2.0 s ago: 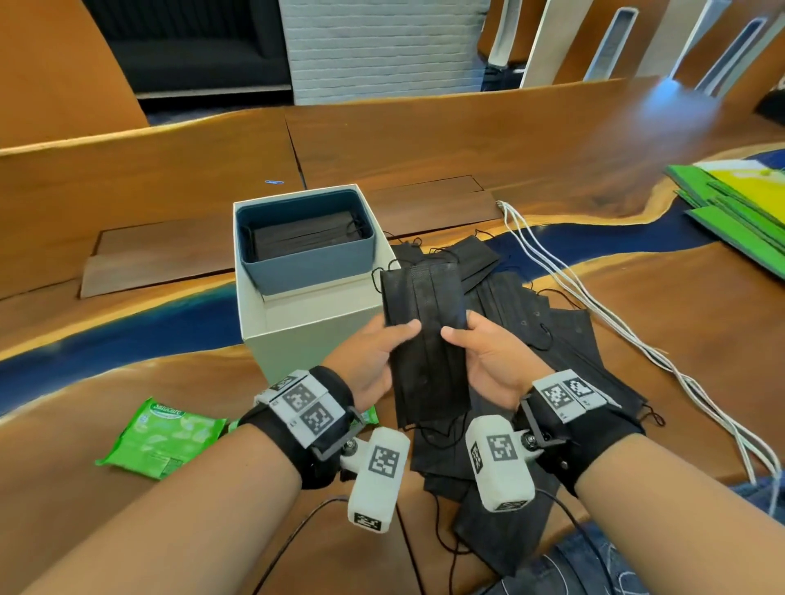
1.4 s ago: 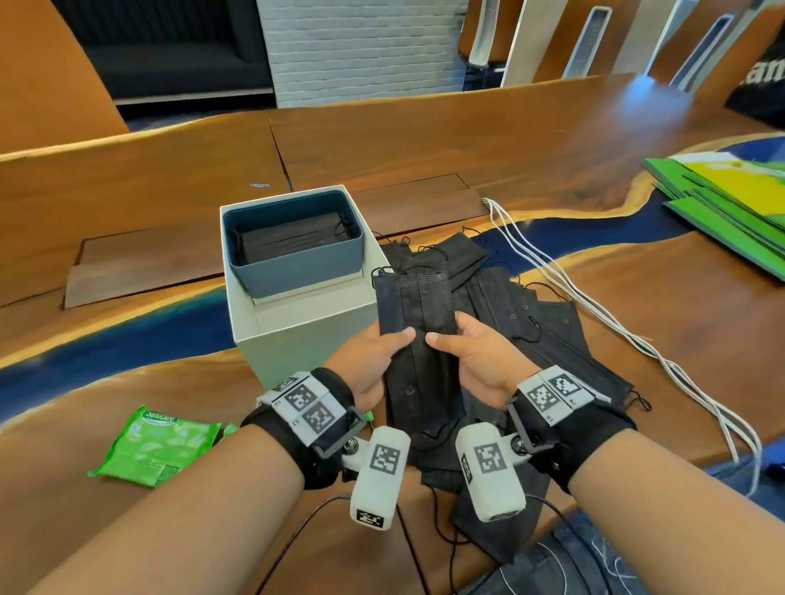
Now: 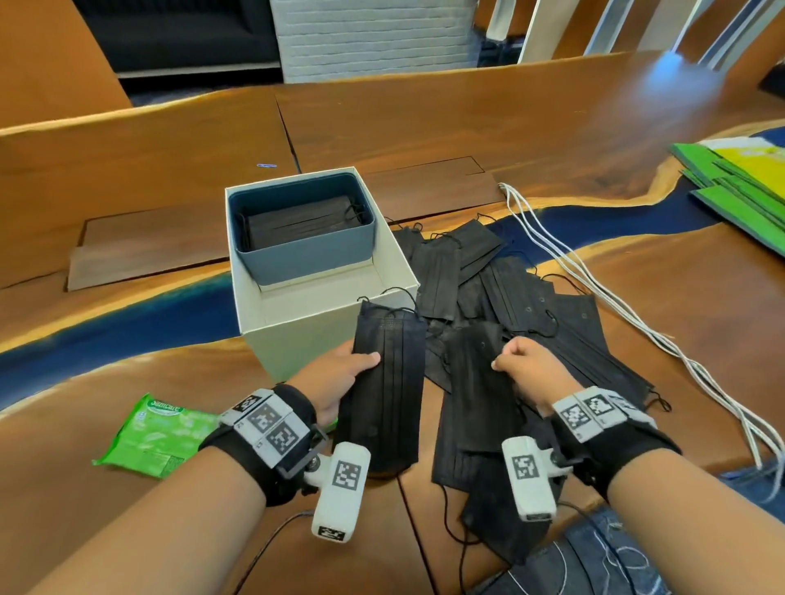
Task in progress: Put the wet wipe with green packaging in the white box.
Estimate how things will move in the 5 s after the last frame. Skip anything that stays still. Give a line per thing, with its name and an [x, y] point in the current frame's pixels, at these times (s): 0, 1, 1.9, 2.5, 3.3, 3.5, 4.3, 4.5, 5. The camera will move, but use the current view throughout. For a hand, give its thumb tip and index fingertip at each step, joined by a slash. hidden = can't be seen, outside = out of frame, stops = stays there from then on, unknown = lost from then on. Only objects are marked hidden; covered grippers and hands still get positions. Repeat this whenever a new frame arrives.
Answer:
stack of black face masks: [384, 386] [441, 357] [445, 361] [430, 350] [431, 362] [428, 367] [442, 368] [436, 372] [437, 378]
left hand: [379, 356]/[394, 349] [427, 356]/[437, 336] [444, 376]/[446, 347] [427, 344]/[432, 329] [427, 357]/[432, 344] [425, 361]/[428, 351] [414, 327]/[438, 367] [399, 326]/[422, 362] [405, 327]/[430, 368]
right hand: [491, 365]/[508, 365] [454, 369]/[442, 344] [454, 330]/[438, 333] [570, 358]/[591, 364] [604, 382]/[607, 388] [609, 375]/[602, 371] [453, 384]/[440, 364] [446, 385]/[435, 368] [438, 379]/[436, 373]

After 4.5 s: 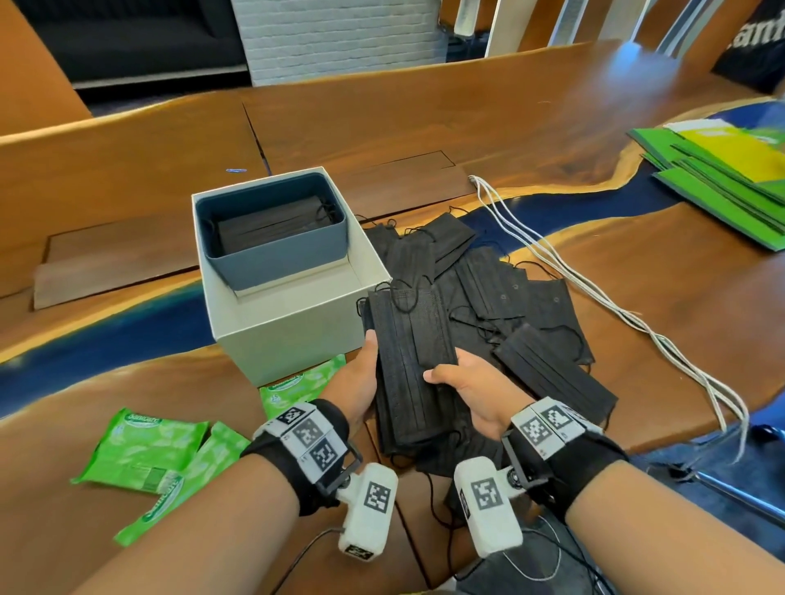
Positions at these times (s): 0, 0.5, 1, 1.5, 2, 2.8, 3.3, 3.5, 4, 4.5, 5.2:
stack of black face masks: [412, 363] [413, 368] [402, 338] [357, 281] [283, 254] [275, 215] [270, 227] stops
left hand: [374, 320]/[400, 355] [378, 320]/[408, 360] [392, 321]/[403, 324] [347, 290]/[354, 278] [260, 274]/[253, 259] [211, 277]/[207, 261] [211, 280]/[204, 263] [210, 280]/[204, 262] [213, 281]/[211, 261] [389, 352]/[390, 359] [463, 420]/[419, 396]
right hand: [424, 375]/[412, 359] [415, 370]/[413, 364] [434, 339]/[438, 345] [417, 294]/[403, 285] [342, 259]/[330, 246] [310, 201]/[300, 188] [282, 205]/[288, 192] [282, 218]/[293, 214] [327, 191]/[324, 190] [509, 348]/[519, 345] [540, 385]/[568, 367]

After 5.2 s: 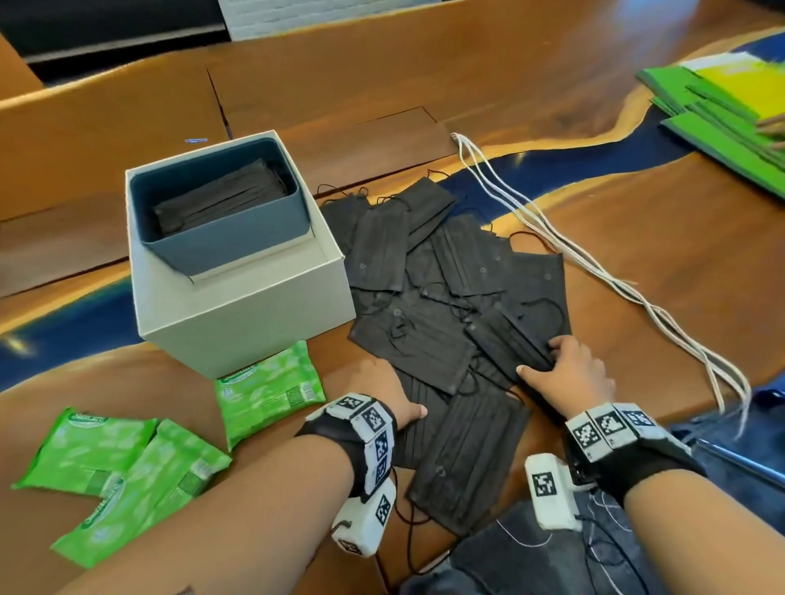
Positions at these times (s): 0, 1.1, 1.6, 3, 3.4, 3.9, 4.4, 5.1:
stack of black face masks: [420, 423] [318, 315] [336, 296] [354, 323] [350, 333] [387, 341] [369, 317] [373, 347]
left hand: [431, 408]/[386, 383] [317, 322]/[331, 291] [326, 290]/[352, 274] [339, 310]/[360, 294] [334, 320]/[355, 302] [368, 321]/[393, 303] [346, 301]/[376, 299] [359, 337]/[373, 315]
right hand: [518, 367]/[551, 346] [466, 284]/[464, 263] [379, 215]/[381, 206] [555, 349]/[577, 346] [562, 334]/[562, 332] [512, 283]/[492, 236] [413, 361]/[386, 329] [439, 397]/[438, 386]

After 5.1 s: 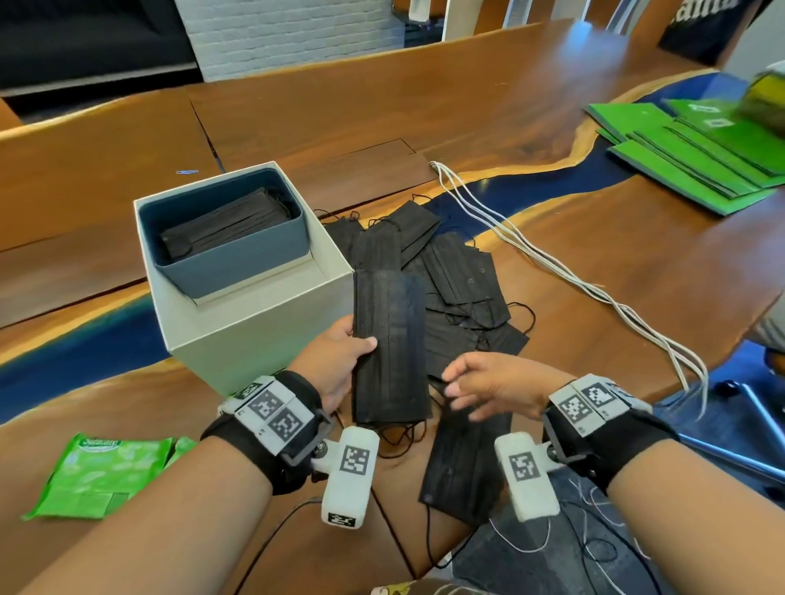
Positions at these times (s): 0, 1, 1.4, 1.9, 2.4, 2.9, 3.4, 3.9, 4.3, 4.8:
stack of black face masks: [390, 347] [378, 356] [411, 344] [385, 345] [358, 316] [311, 244] [292, 252] [238, 227] [248, 190] [221, 225]
left hand: [373, 342]/[383, 321] [359, 347]/[378, 327] [371, 332]/[396, 310] [372, 336]/[382, 315] [341, 301]/[357, 280] [290, 253]/[296, 219] [229, 264]/[225, 244] [164, 244]/[162, 232] [172, 290]/[147, 284] [158, 295]/[160, 283]
right hand: [449, 392]/[446, 382] [480, 347]/[463, 330] [433, 290]/[422, 259] [405, 295]/[403, 269] [384, 271]/[398, 261] [350, 272]/[349, 259] [345, 259]/[329, 246] [291, 221]/[282, 204] [290, 181]/[280, 175] [234, 209]/[264, 207]

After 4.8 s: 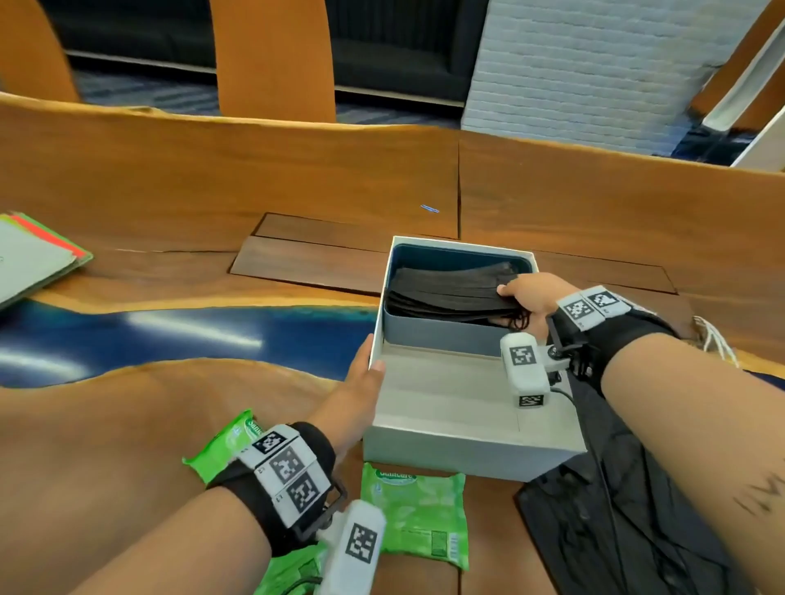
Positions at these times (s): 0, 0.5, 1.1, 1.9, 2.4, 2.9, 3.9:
stack of black face masks: hidden hidden hidden hidden outside [613, 584] [550, 578]
left hand: [381, 353]/[380, 327] [382, 355]/[377, 326] [381, 354]/[377, 325] [384, 360]/[372, 339] [547, 530]/[544, 539] [603, 562]/[534, 517] [557, 572]/[560, 558]
right hand: [477, 290]/[499, 294] [485, 281]/[508, 266] [474, 338]/[456, 302] [588, 309]/[584, 300] [724, 572]/[725, 579] [689, 588]/[745, 592] outside

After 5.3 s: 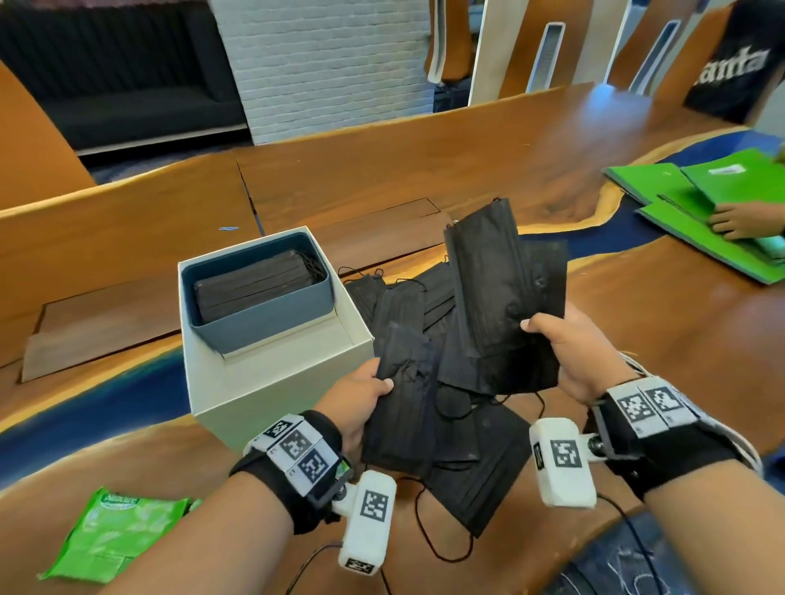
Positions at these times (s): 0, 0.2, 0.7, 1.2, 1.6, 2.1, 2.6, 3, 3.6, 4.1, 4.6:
stack of black face masks: [402, 400] [414, 375] [394, 390] [395, 436] [387, 439] [387, 433] [369, 399] [376, 407] [413, 413] [393, 429] [406, 436]
left hand: [390, 384]/[408, 367] [384, 350]/[411, 345] [393, 400]/[391, 371] [404, 448]/[399, 411] [387, 445]/[391, 410] [394, 444]/[397, 412] [365, 385]/[376, 370] [367, 385]/[381, 374] [372, 364]/[398, 375] [393, 395]/[410, 397] [414, 427]/[411, 392]
right hand: [521, 325]/[509, 302] [477, 342]/[460, 314] [399, 396]/[395, 380] [386, 437]/[404, 397] [393, 438]/[385, 412] [380, 437]/[387, 415] [515, 433]/[542, 447] [503, 447]/[519, 457] [462, 355]/[455, 334] [392, 387]/[403, 381] [412, 414]/[415, 392]

